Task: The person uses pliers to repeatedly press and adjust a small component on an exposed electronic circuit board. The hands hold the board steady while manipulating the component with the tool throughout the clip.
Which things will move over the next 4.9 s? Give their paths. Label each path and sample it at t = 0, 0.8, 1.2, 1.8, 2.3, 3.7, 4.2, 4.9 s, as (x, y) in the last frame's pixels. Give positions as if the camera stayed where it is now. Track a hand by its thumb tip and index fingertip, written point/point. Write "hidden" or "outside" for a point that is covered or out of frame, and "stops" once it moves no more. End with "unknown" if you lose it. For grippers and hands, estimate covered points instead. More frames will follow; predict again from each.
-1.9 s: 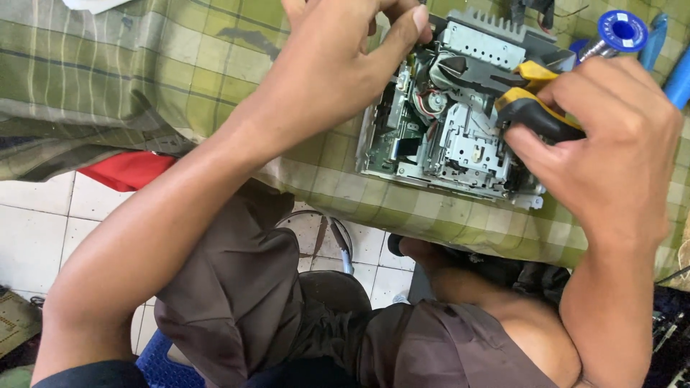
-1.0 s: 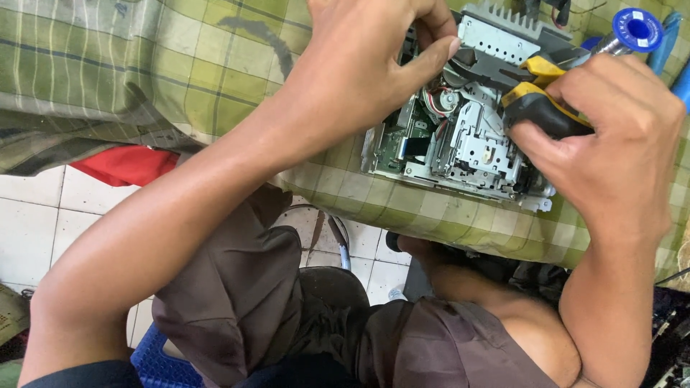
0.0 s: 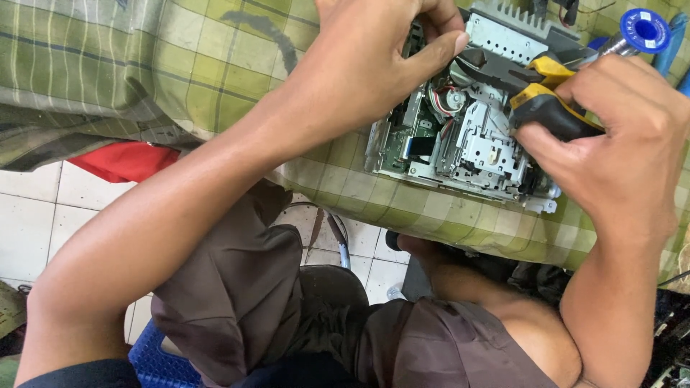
yellow and black cutting pliers: (534, 86) (534, 91) (534, 89) (537, 91) (541, 89) (644, 71) (535, 88) (531, 90)
left hand: (462, 38)/(449, 48) (442, 59)/(443, 54) (446, 59)/(447, 55) (447, 56)/(445, 58) (453, 58)/(448, 59) (447, 65)/(440, 66) stops
right hand: (552, 115)/(567, 116) (540, 112)/(559, 65) (540, 116)/(562, 61) (530, 109)/(566, 68) (557, 107)/(576, 126) (602, 103)/(630, 135) (537, 118)/(559, 121) (545, 117)/(559, 124)

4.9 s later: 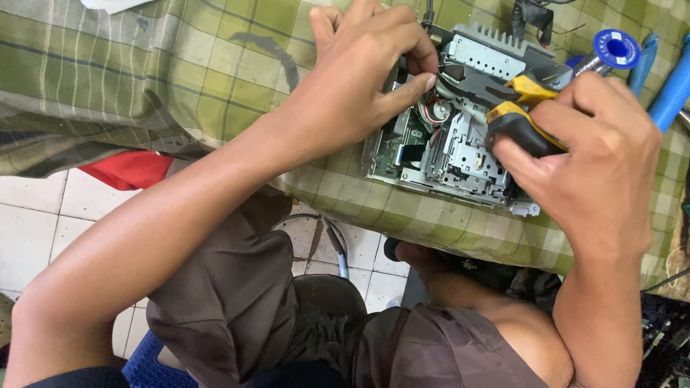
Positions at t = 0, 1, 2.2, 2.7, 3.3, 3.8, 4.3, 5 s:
yellow and black cutting pliers: (509, 102) (520, 102) (520, 108) (523, 107) (523, 108) (511, 117) (532, 105) (518, 117)
left hand: (434, 76)/(423, 79) (436, 80)/(433, 85) (437, 78)/(437, 83) (439, 82)/(444, 77) (437, 81)/(444, 83) stops
right hand: (523, 126)/(535, 132) (509, 106)/(565, 149) (528, 116)/(552, 144) (534, 117)/(559, 147) (504, 119)/(552, 138) (497, 137)/(539, 145) (561, 111)/(567, 136) (506, 135)/(548, 148)

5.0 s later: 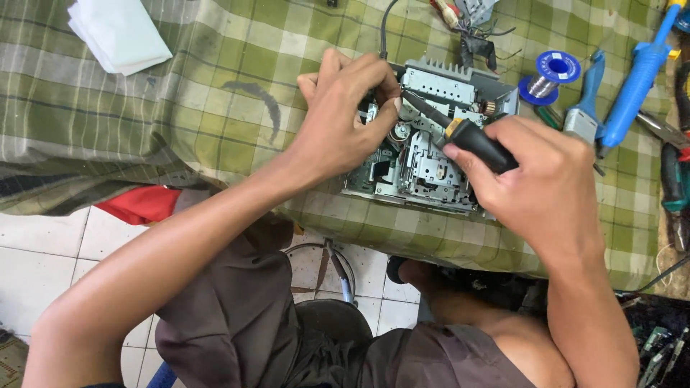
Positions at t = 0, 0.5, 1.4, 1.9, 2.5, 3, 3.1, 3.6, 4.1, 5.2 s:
yellow and black cutting pliers: (455, 128) (460, 127) (479, 120) (463, 124) (507, 103) (511, 118) (481, 122) (460, 119) stops
left hand: (389, 104)/(394, 107) (400, 100)/(398, 105) (407, 102)/(407, 103) (398, 101)/(398, 100) (410, 94)/(405, 100) (397, 113)/(394, 103) (397, 111)/(394, 103) (393, 110)/(392, 102) stops
right hand: (448, 144)/(484, 152) (454, 151)/(482, 144) (473, 145)/(503, 138) (455, 146)/(489, 148) (506, 107)/(534, 126) (494, 146)/(523, 145) (466, 150)/(499, 147) (449, 148)/(482, 143) (440, 146)/(477, 152) (439, 145)/(480, 154)

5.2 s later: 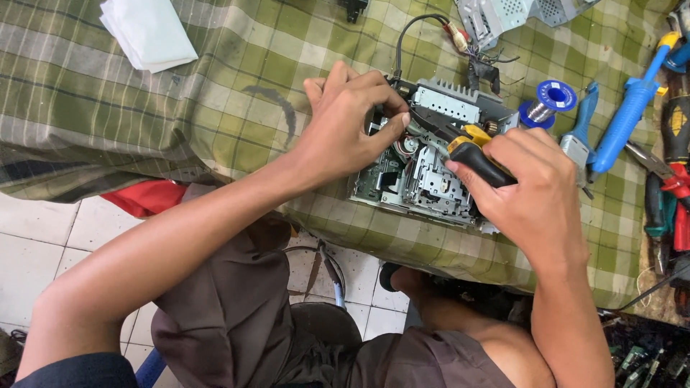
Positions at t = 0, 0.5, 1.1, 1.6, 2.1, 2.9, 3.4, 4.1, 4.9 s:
yellow and black cutting pliers: (465, 139) (473, 139) (466, 139) (466, 143) (461, 144) (471, 142) (534, 120) (551, 152) (551, 152)
left hand: (408, 121)/(405, 121) (406, 119)/(406, 122) (413, 123)/(408, 119) (410, 124)/(407, 123) (410, 124)/(405, 127) (411, 124)/(408, 124) (414, 120)/(413, 114) (423, 111)/(411, 111) (415, 110)/(409, 107)
right hand: (448, 161)/(486, 172) (498, 144)/(503, 175) (452, 167)/(480, 167) (452, 170)/(485, 173) (448, 169)/(484, 179) (456, 157)/(490, 173) (511, 143)/(548, 161) (535, 320)/(535, 300) (522, 358)/(524, 343)

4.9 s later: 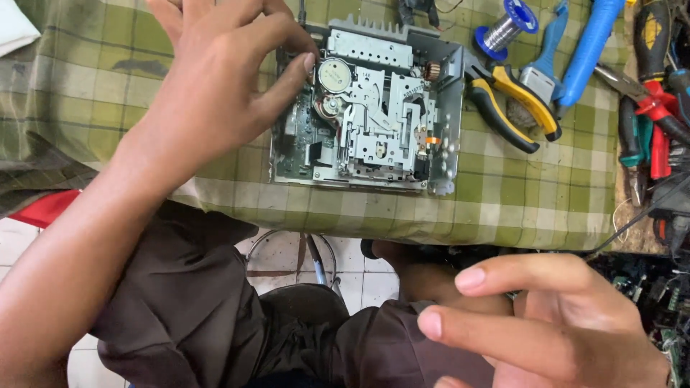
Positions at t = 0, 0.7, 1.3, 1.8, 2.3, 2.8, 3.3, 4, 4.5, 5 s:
yellow and black cutting pliers: (505, 95) (505, 95) (505, 95) (492, 74) (354, 93) (328, 81) (360, 82) (308, 93) (322, 70) (344, 93)
left hand: (308, 56)/(299, 52) (312, 49)/(295, 49) (303, 74)/(300, 65) (309, 70)/(312, 64) (312, 74)/(311, 59) (306, 62)/(305, 45) (315, 62)/(305, 29) (305, 81)/(302, 77) (302, 56)/(276, 75) (282, 46)/(295, 39)
right hand: (440, 366)/(442, 346) (498, 163)/(486, 128) (492, 111)/(529, 76) (519, 90)/(539, 74) (453, 104)/(469, 89) (438, 109)/(454, 90) (451, 114)/(468, 94) (412, 126)/(443, 123) (426, 101)/(458, 101) (425, 124)/(455, 120)

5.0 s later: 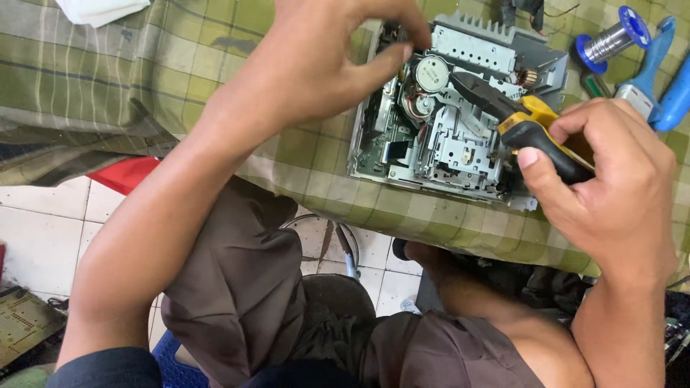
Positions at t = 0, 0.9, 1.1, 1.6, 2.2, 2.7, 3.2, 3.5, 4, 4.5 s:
yellow and black cutting pliers: (523, 119) (495, 112) (491, 111) (486, 113) (482, 114) (487, 119) (495, 109) (503, 106) (503, 114) (498, 105)
left hand: (404, 51)/(420, 45) (412, 47)/(390, 70) (417, 48)/(391, 71) (414, 47)/(392, 69) (412, 45)/(399, 63) (418, 55)/(416, 64) (402, 73)/(401, 69) (407, 80)/(418, 61) (403, 60)/(398, 58) (403, 62)/(403, 62)
right hand: (529, 144)/(560, 143) (496, 134)/(530, 142) (493, 136)/(524, 139) (482, 139)/(519, 145) (477, 139)/(510, 148) (498, 142)/(526, 150) (505, 132)/(530, 138) (507, 133)/(537, 129) (503, 142)/(534, 136) (494, 130)/(527, 132)

